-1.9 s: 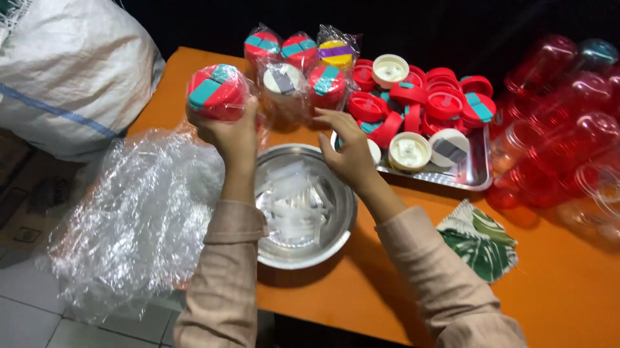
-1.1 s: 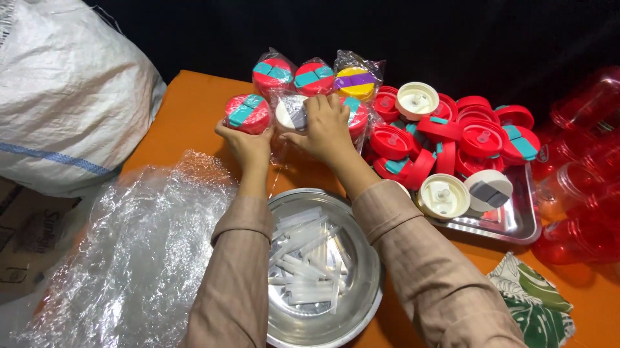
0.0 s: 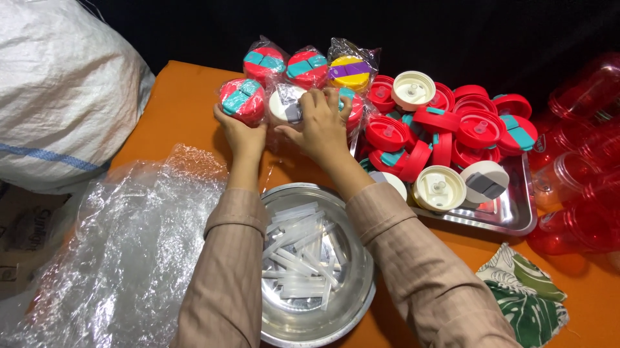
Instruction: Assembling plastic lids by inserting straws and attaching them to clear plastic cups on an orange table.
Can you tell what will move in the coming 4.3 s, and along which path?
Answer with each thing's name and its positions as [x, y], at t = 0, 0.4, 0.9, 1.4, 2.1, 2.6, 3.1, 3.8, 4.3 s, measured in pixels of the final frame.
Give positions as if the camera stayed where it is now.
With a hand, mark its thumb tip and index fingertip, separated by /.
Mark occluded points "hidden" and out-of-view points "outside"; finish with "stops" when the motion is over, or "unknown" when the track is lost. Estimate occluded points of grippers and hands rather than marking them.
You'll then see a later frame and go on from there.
plastic-wrapped tumbler with red and teal lid: [243, 105] [266, 113] stops
clear plastic cup: hidden hidden outside outside outside outside outside [552, 296] [467, 257]
green and white leaf-print cloth: [523, 295] [523, 295] [523, 295] [523, 295] [523, 295] [523, 295] [523, 295] [523, 295] [506, 290]
left hand: [267, 120]/[219, 105] [261, 138]/[214, 126] [404, 216]/[387, 179] [540, 282]/[536, 249] outside outside outside [482, 268]/[496, 236] [426, 238]/[435, 216]
right hand: [283, 131]/[303, 105] [334, 146]/[345, 125] [500, 252]/[502, 249] [573, 270]/[574, 267] outside outside outside [491, 304]/[547, 282] [478, 286]/[512, 255]

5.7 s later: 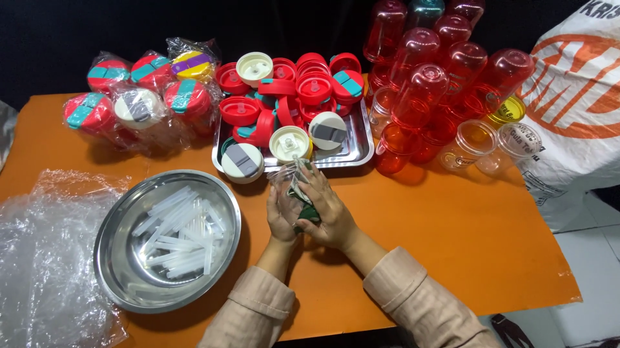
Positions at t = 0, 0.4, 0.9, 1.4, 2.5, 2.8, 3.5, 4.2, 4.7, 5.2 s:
green and white leaf-print cloth: [306, 197] [301, 197] [290, 203] [288, 205] [292, 202] [287, 202] [297, 207] [304, 205] [309, 208] [298, 208]
left hand: [271, 186]/[286, 165] [278, 185]/[294, 167] [274, 179]/[302, 164] [275, 181]/[302, 166] [281, 182]/[299, 170] [260, 179]/[288, 166] [277, 180]/[318, 175] [267, 177]/[294, 170] [270, 186]/[310, 171] [254, 187]/[293, 164]
right hand: [295, 222]/[296, 183] [292, 223]/[289, 194] [290, 230]/[286, 206] [290, 232]/[287, 206] [289, 216]/[285, 199] [289, 219]/[286, 197] [289, 230]/[292, 202] [295, 232]/[306, 184] [297, 238]/[311, 189] [285, 231]/[299, 189]

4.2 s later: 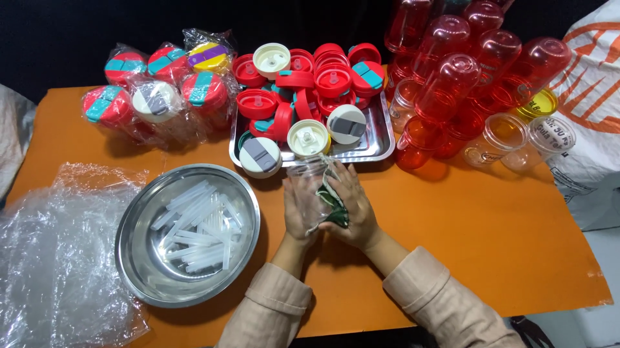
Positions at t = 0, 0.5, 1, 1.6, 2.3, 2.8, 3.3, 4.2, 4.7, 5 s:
clear plastic cup: [310, 191] [315, 194] [306, 190] [312, 185] [313, 192] [312, 190] [314, 192] [297, 180] [307, 184] [308, 184]
green and white leaf-print cloth: [331, 200] [336, 204] [327, 204] [325, 204] [327, 209] [324, 207] [321, 209] [327, 201] [317, 207] [319, 209]
left hand: [285, 171]/[313, 164] [288, 180]/[328, 165] [273, 181]/[312, 158] [288, 180]/[306, 158] [293, 173]/[321, 164] [287, 172]/[326, 166] [285, 174]/[323, 163] [265, 165]/[308, 159] [286, 174]/[313, 163] [280, 168]/[291, 166]
right hand: [316, 227]/[327, 178] [317, 233]/[332, 184] [305, 227]/[320, 183] [313, 216]/[315, 193] [306, 229]/[319, 189] [308, 229]/[315, 192] [307, 233]/[312, 201] [312, 208]/[322, 183] [312, 223]/[310, 202] [316, 223]/[311, 208]

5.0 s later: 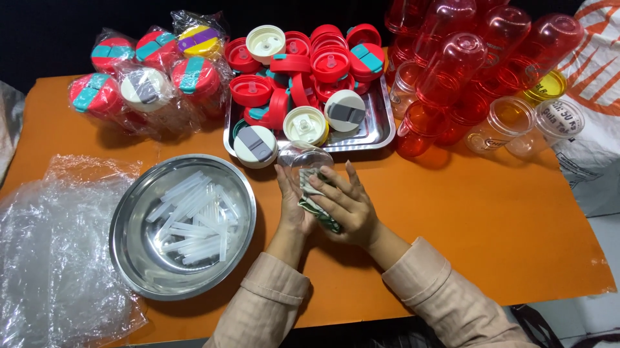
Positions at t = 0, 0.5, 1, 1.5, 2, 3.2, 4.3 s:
clear plastic cup: [306, 174] [315, 173] [305, 177] [304, 176] [306, 178] [295, 183] [318, 166]
green and white leaf-print cloth: [317, 200] [324, 196] [324, 191] [320, 192] [318, 197] [323, 196] [342, 183]
left hand: [277, 158]/[289, 155] [312, 173]/[303, 160] [314, 176]/[306, 156] [295, 171]/[304, 156] [291, 168]/[310, 152] [262, 162]/[294, 145] [281, 163]/[320, 153]
right hand: [315, 214]/[309, 199] [313, 207]/[313, 187] [311, 201]/[309, 179] [315, 205]/[313, 181] [310, 208]/[307, 190] [311, 216]/[316, 172] [317, 203]/[352, 150]

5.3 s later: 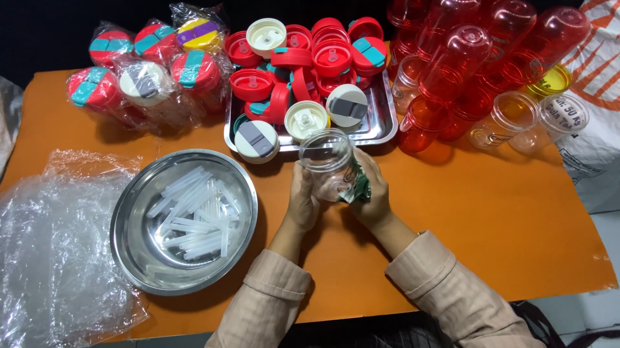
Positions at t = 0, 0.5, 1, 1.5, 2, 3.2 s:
clear plastic cup: [328, 166] [309, 166] stops
green and white leaf-print cloth: [357, 184] [318, 194] [335, 172] [330, 182] [323, 188] [318, 190]
left hand: [303, 165]/[316, 153] [308, 167]/[327, 148] [315, 169]/[319, 148] [294, 169]/[311, 153] [323, 170]/[301, 146] [300, 159]/[325, 147]
right hand: [336, 187]/[355, 152] [297, 224]/[308, 167] [341, 196]/[338, 152] [342, 188]/[339, 149] [333, 192]/[327, 151] [319, 195]/[315, 163]

